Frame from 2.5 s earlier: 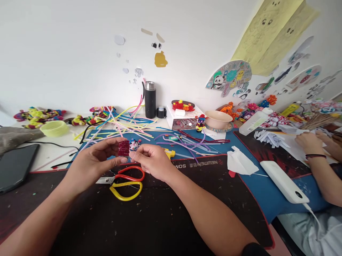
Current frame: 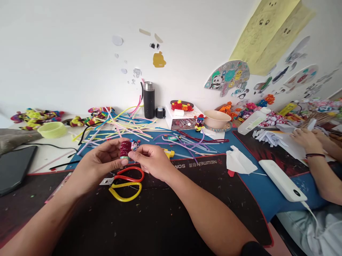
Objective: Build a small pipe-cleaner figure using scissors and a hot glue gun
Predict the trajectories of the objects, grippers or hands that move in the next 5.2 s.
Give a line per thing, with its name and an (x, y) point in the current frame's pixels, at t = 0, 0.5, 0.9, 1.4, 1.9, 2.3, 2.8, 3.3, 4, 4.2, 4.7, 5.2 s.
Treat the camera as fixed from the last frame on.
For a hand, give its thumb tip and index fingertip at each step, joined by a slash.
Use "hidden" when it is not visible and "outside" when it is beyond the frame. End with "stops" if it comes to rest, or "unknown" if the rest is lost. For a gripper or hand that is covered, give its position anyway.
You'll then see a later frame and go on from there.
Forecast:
dark red pipe-cleaner piece with teal tip: (125, 149) (124, 144) (122, 143) (125, 147) (123, 148) (123, 145) (123, 144) (125, 146) (125, 147) (125, 146) (126, 146) (131, 144)
left hand: (131, 157)/(129, 142) (128, 152)/(128, 139) (124, 147)/(124, 138) (125, 150)/(126, 141) (124, 152)/(125, 145) (126, 148)/(124, 138) (122, 149)/(121, 136) (123, 150)/(126, 139) (123, 150)/(126, 138) (124, 149)/(128, 136) (126, 150)/(130, 137) unknown
right hand: (126, 153)/(133, 159) (123, 148)/(133, 155) (119, 146)/(130, 155) (125, 151)/(131, 156) (123, 156)/(128, 162) (124, 149)/(130, 156) (123, 149)/(128, 157) (121, 150)/(127, 157) (122, 150)/(126, 149) (122, 150)/(127, 150) (120, 153)/(128, 152) (122, 152)/(135, 152)

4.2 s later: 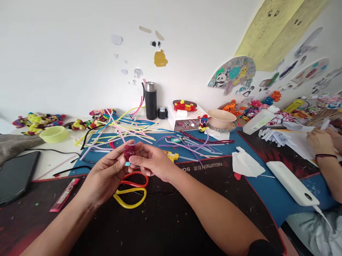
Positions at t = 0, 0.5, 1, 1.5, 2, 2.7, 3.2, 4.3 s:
dark red pipe-cleaner piece with teal tip: (129, 153) (130, 153) (135, 150) (131, 153) (130, 154) (132, 151) (129, 154) (133, 162)
right hand: (126, 159)/(131, 156) (124, 162)/(132, 159) (126, 159)/(139, 157) (124, 163)/(137, 161) (128, 157)/(137, 159) (129, 155)/(142, 161) (129, 153)/(141, 161) (136, 155)/(137, 157)

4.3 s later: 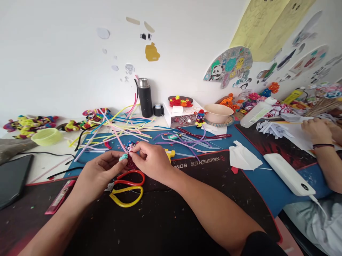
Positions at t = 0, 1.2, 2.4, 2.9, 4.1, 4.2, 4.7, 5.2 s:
dark red pipe-cleaner piece with teal tip: (127, 161) (129, 163) (119, 158) (121, 164) (116, 155) (117, 154) (113, 150) (111, 149)
yellow hot glue gun: (169, 153) (169, 153) (165, 156) (163, 152) (152, 144) (152, 145) (138, 134) (145, 136)
left hand: (131, 158)/(127, 158) (133, 159)/(130, 160) (119, 155)/(119, 156) (117, 161)/(122, 158) (114, 153)/(114, 153) (113, 151)/(114, 152) (109, 145)/(110, 149) (111, 144)/(110, 148)
right hand: (130, 154)/(132, 155) (132, 154)/(132, 157) (161, 162)/(174, 166) (162, 155)/(168, 162) (147, 152)/(146, 156) (147, 149)/(146, 157) (139, 128)/(129, 142) (138, 136)/(134, 149)

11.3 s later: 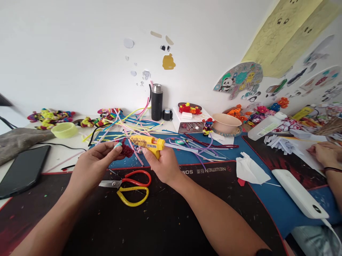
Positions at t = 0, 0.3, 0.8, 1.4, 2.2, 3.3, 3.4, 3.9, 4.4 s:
dark red pipe-cleaner piece with teal tip: (125, 150) (123, 148) (123, 149) (124, 149) (124, 149) (123, 149) (123, 149) (123, 148) (107, 141)
yellow hot glue gun: (152, 144) (152, 143) (146, 148) (146, 148) (146, 149) (145, 148) (146, 148) (146, 148) (157, 141)
left hand: (127, 145)/(123, 149) (124, 143)/(121, 148) (125, 143)/(122, 147) (127, 145)/(123, 148) (125, 145)/(122, 148) (123, 145)/(121, 147) (123, 145)/(121, 147) (122, 143)/(119, 147) (104, 136)/(102, 141)
right hand: (142, 149)/(145, 159) (143, 149)/(147, 160) (138, 155)/(142, 164) (138, 154)/(141, 161) (138, 155)/(142, 161) (137, 155)/(140, 159) (138, 154)/(140, 159) (138, 154)/(139, 158) (149, 140)/(147, 153)

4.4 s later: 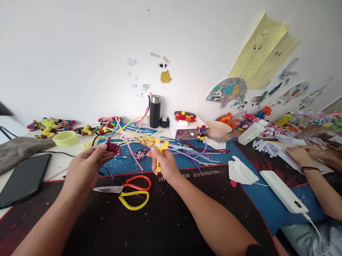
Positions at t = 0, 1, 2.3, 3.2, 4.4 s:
dark red pipe-cleaner piece with teal tip: (111, 148) (124, 154) (132, 154) (140, 158) (138, 161)
yellow hot glue gun: (157, 146) (166, 165) (171, 164) stops
left hand: (110, 143)/(106, 148) (123, 150)/(122, 152) (127, 152)/(128, 154) (137, 157)/(135, 161) (136, 162)/(131, 157)
right hand: (151, 146)/(148, 158) (163, 157)/(161, 174) (122, 163)/(129, 150) (131, 164)/(133, 155) (130, 167)/(130, 159)

